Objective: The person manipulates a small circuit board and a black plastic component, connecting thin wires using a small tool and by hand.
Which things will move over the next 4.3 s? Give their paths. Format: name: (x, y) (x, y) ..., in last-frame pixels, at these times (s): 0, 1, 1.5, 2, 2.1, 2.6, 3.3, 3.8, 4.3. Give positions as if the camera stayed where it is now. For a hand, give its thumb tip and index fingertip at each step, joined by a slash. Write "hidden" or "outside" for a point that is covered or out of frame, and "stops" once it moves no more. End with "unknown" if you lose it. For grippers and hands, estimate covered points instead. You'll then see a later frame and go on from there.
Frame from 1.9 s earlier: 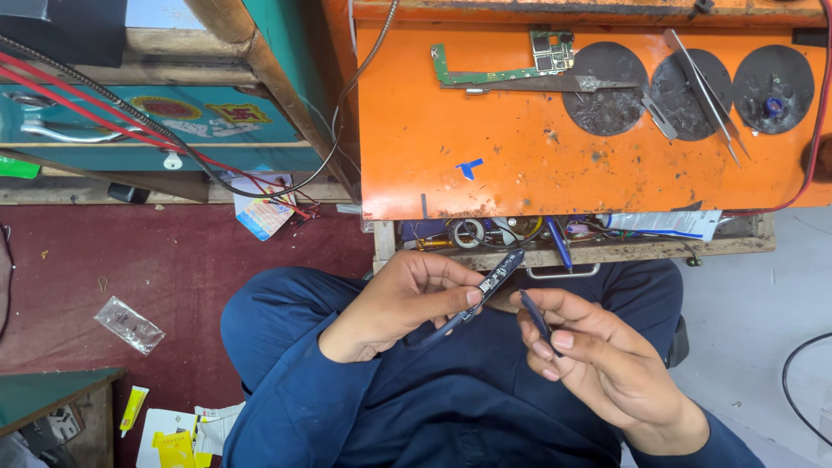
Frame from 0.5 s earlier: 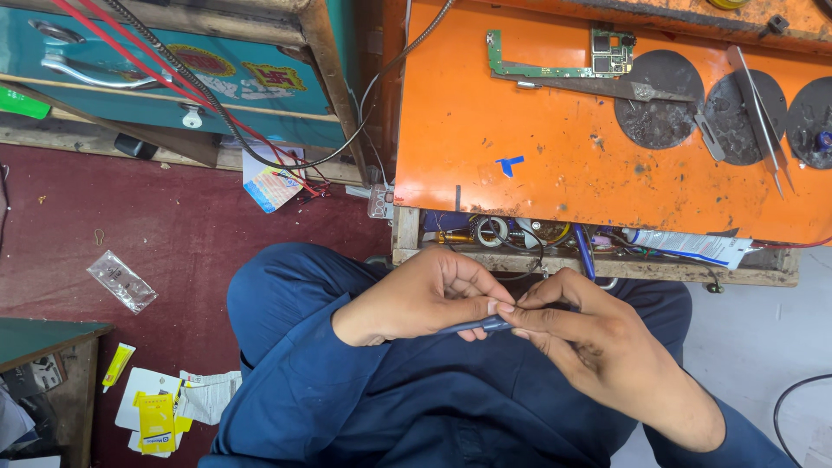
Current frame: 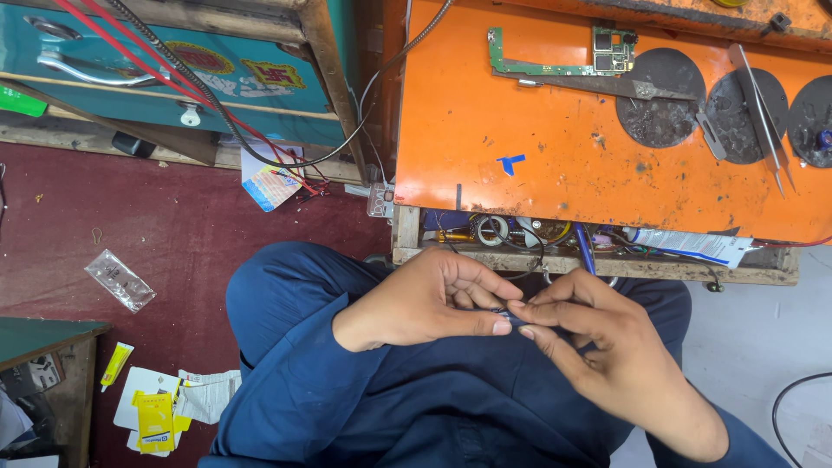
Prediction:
dark blue neckband earphones with small circuit board: (504, 316) (514, 315) (507, 313) (510, 313) (511, 314) (506, 300) stops
dark blue plastic sleeve cover: hidden (626, 327) (576, 363) (588, 332) (586, 320) (574, 303) (583, 324) (577, 334) (569, 331)
left hand: (502, 327)/(516, 304) (516, 336)/(526, 303) (512, 329)/(517, 294) (515, 329)/(521, 302) (513, 327)/(518, 302) (511, 323)/(517, 292) (512, 316)/(504, 305) (507, 316)/(507, 311) (506, 314)/(502, 308)
right hand: (531, 338)/(517, 310) (603, 331)/(633, 315) (528, 332)/(530, 312) (531, 328)/(538, 308) (529, 325)/(537, 304) (525, 309)/(521, 298) (532, 311)/(526, 306) (530, 317)/(524, 307) (520, 316)/(524, 311)

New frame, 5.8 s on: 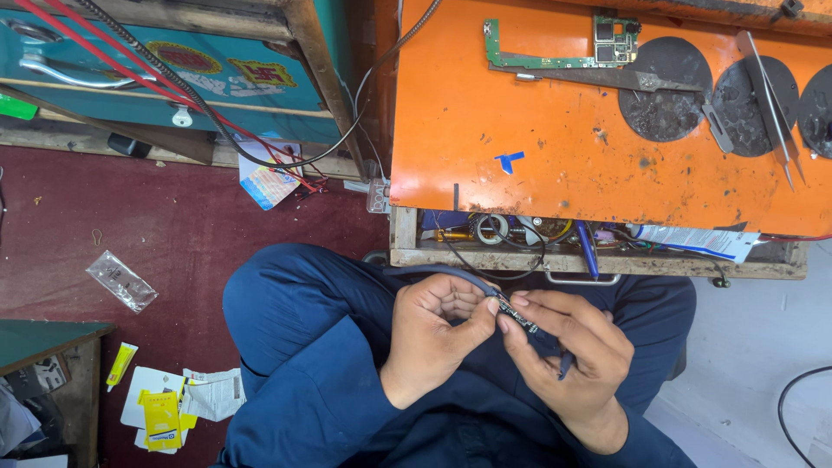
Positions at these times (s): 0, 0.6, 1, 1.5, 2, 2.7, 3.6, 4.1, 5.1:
dark blue neckband earphones with small circuit board: (503, 303) (501, 302) (503, 308) (509, 313) (510, 315) (514, 322) (514, 324) (514, 320) (508, 313)
dark blue plastic sleeve cover: (566, 364) (570, 358) (583, 373) (597, 348) (606, 357) (593, 327) (600, 338) (586, 389) (570, 383)
left hand: (494, 305)/(490, 301) (494, 308)/(490, 305) (499, 319)/(496, 308) (503, 324)/(502, 312) stops
right hand: (503, 318)/(520, 303) (509, 326)/(530, 302) (519, 327)/(533, 313) (541, 323)/(543, 315) (534, 337)/(540, 307) (538, 324)/(532, 322) (538, 332)/(538, 320) (540, 333)/(550, 318) (513, 327)/(528, 315)

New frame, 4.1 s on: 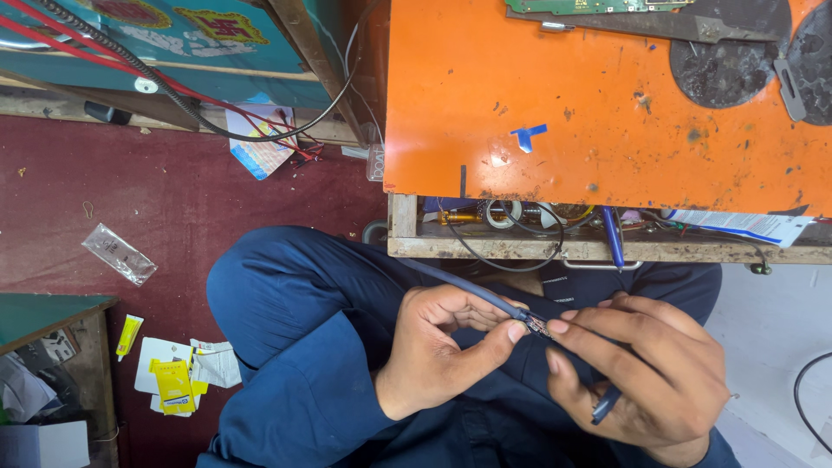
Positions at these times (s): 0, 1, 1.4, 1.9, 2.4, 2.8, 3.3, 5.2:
dark blue neckband earphones with small circuit board: (524, 317) (517, 310) (519, 309) (520, 309) (515, 306) (503, 307) (508, 303) (454, 367)
dark blue plastic sleeve cover: (606, 403) (587, 394) (610, 363) (696, 310) (585, 343) (542, 327) (533, 316) (420, 266)
right hand: (553, 334)/(566, 320) (522, 326)/(541, 314) (531, 327)/(550, 312) (690, 322)/(700, 289) (585, 351)/(611, 327) (540, 339)/(548, 310) (540, 332)/(550, 314) (400, 276)/(408, 267)

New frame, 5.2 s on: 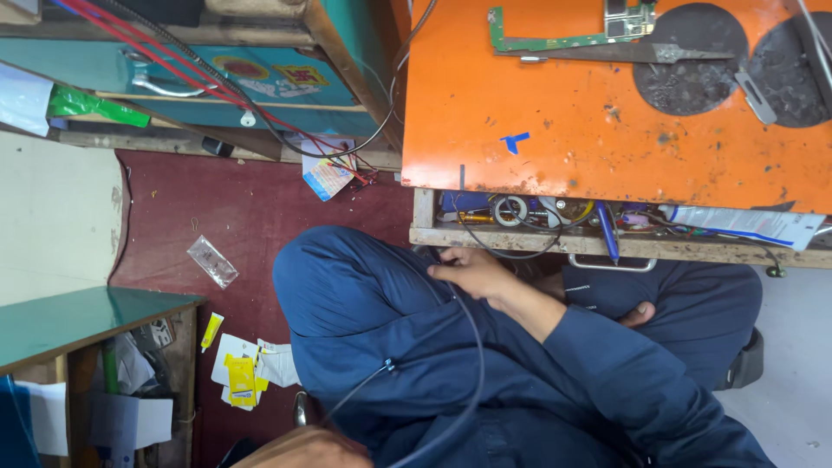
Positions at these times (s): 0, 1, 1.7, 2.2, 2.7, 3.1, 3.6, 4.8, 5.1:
dark blue neckband earphones with small circuit board: (478, 358) (555, 291) (524, 257) (529, 263) (531, 257) (537, 262) (543, 280) (558, 278) (558, 278)
dark blue plastic sleeve cover: (449, 264) hidden (582, 295) (605, 327) (600, 321) (614, 339) (657, 416) hidden hidden
right hand: (430, 271)/(438, 266) (558, 333)/(566, 311) (558, 309)/(571, 289) (575, 317)/(587, 299) (565, 320)/(579, 298) (597, 355)/(586, 307) (621, 400)/(629, 370) (676, 461)/(660, 449) (696, 456)/(670, 444)

